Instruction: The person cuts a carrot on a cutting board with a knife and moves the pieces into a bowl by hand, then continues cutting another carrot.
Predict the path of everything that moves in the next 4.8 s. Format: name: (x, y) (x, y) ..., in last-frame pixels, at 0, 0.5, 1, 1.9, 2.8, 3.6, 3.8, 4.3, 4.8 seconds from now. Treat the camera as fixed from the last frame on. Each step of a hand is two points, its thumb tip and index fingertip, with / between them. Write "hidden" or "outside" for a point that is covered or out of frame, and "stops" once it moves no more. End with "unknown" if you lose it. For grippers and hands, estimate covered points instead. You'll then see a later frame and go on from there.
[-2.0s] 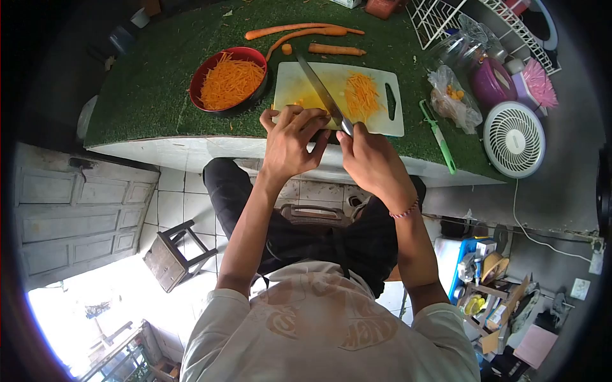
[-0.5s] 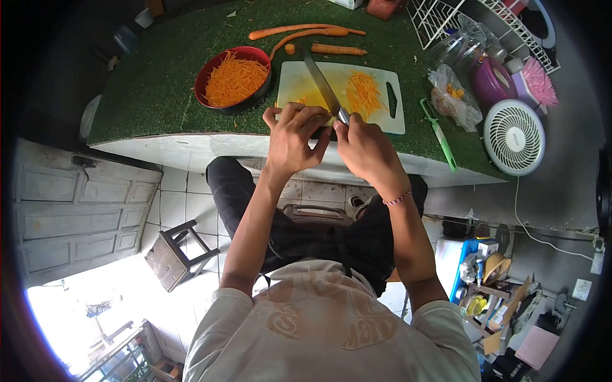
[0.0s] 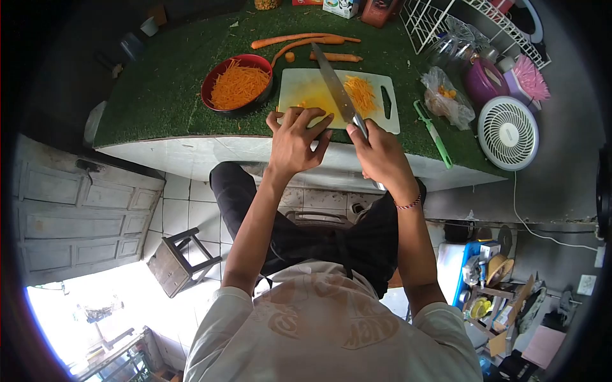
kitchen knife: (346, 107) (360, 106) (355, 105) (353, 105) (339, 117) (349, 117) (345, 119) stops
stack of carrot slices: (314, 116) (306, 113) (307, 105) hidden (296, 111) (310, 107) (311, 118) stops
left hand: (325, 134)/(329, 119) (308, 137)/(316, 120) (358, 130)/(356, 106) (369, 105)/(364, 84) (301, 114)/(303, 106) (321, 111)/(323, 105) (321, 125)/(322, 119) stops
right hand: (350, 127)/(359, 139) (364, 122)/(371, 138) (365, 143)/(375, 135) (360, 140)/(369, 124) (349, 144)/(355, 148) (360, 146)/(367, 149) (360, 148)/(371, 152) (359, 151)/(366, 149) (352, 154)/(361, 156)

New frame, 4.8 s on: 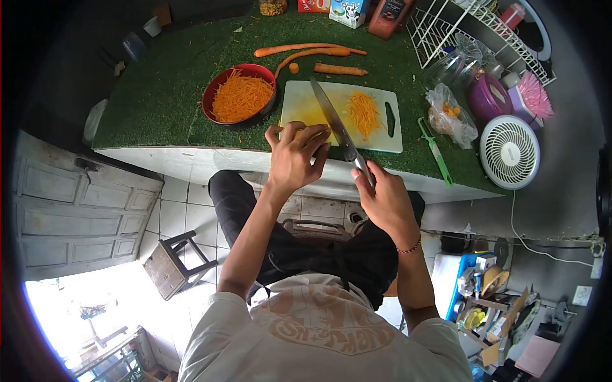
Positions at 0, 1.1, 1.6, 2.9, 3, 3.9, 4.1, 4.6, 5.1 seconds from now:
kitchen knife: (343, 137) (340, 125) (339, 134) (338, 135) (337, 132) (340, 133) (340, 132) (337, 123) (339, 131)
right hand: (354, 173)/(363, 175) (344, 154)/(354, 154) (345, 169)/(357, 164) (343, 166)/(357, 160) (343, 163)/(358, 159) (344, 163)/(357, 160) (343, 166)/(357, 164) (339, 146)/(353, 152) (340, 160)/(353, 160)

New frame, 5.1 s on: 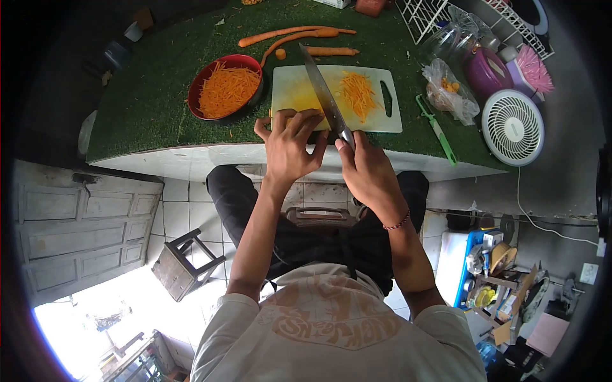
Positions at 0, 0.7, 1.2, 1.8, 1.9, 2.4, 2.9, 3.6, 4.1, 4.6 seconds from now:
kitchen knife: (333, 115) (336, 117) (334, 114) (337, 114) (337, 114) (337, 113) (336, 117) (334, 117) (332, 113) (343, 105)
right hand: (336, 145)/(351, 144) (347, 142)/(359, 142) (346, 141)/(357, 141) (346, 140)/(357, 143) (347, 140)/(358, 144) (348, 143)/(359, 147) (346, 147)/(358, 147) (345, 150)/(359, 145) (336, 139)/(354, 144) (348, 126)/(358, 134)

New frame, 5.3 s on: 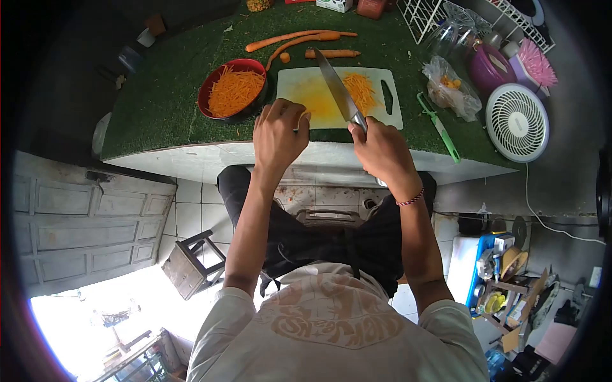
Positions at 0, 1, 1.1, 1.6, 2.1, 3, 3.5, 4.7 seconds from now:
kitchen knife: (347, 108) (347, 112) (346, 111) (337, 114) stops
stack of carrot slices: (299, 117) (314, 110) (314, 113) stops
left hand: (301, 115)/(300, 109) (319, 115)/(321, 108) (317, 122)/(320, 111) (318, 126)/(322, 114) (319, 125)/(321, 115) (320, 129)/(322, 116) stops
right hand: (352, 127)/(365, 136) (354, 132)/(367, 136) (353, 133)/(367, 138) (343, 139)/(358, 144) (340, 145)/(355, 144) (339, 143)/(355, 143) (336, 142)/(353, 143) (340, 136)/(354, 140)

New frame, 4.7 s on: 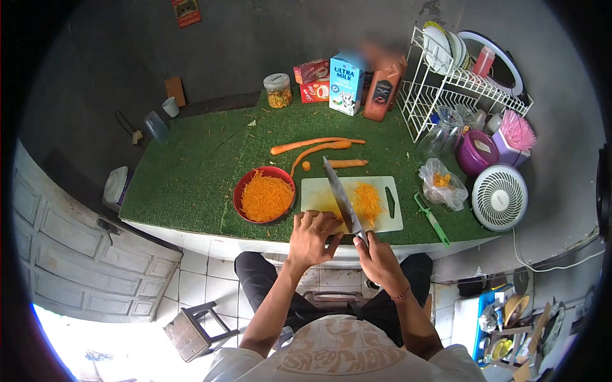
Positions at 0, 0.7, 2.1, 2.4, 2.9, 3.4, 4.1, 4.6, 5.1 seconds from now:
kitchen knife: (351, 220) (352, 221) (346, 216) (349, 218) (349, 213) (352, 214) (349, 218) (344, 208) (348, 216)
right hand: (354, 241)/(364, 242) (352, 243)/(364, 242) (352, 238)/(363, 233) (354, 237)/(364, 233) (357, 235)/(367, 236) (359, 231)/(369, 233) (353, 239)/(366, 239) (347, 225)/(359, 225) (354, 237)/(366, 238)

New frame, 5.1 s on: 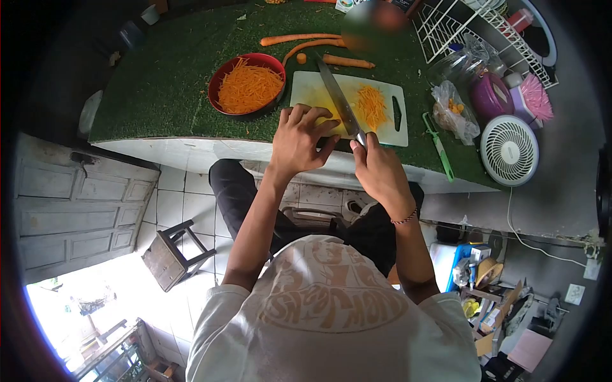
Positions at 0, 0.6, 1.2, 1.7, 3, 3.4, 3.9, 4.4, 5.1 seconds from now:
kitchen knife: (348, 118) (345, 107) (346, 116) (344, 117) (345, 118) (345, 114) (358, 117) (355, 116) (363, 113)
stack of carrot slices: (326, 119) (326, 120) (326, 120) (326, 120) (327, 119) (326, 120) (323, 121) (313, 122) (302, 124)
left hand: (333, 138)/(334, 124) (334, 137)/(335, 124) (334, 137)/(336, 124) (334, 138)/(336, 125) (331, 138)/(337, 124) (332, 137)/(337, 124) (334, 137)/(334, 125) (313, 128)/(320, 116) (300, 125)/(299, 120)
right hand: (352, 144)/(366, 148) (345, 130)/(358, 135) (349, 144)/(362, 149) (343, 140)/(359, 142) (345, 142)/(361, 145) (344, 134)/(359, 139) (360, 134)/(370, 144) (358, 132)/(365, 147) (363, 137)/(374, 142)

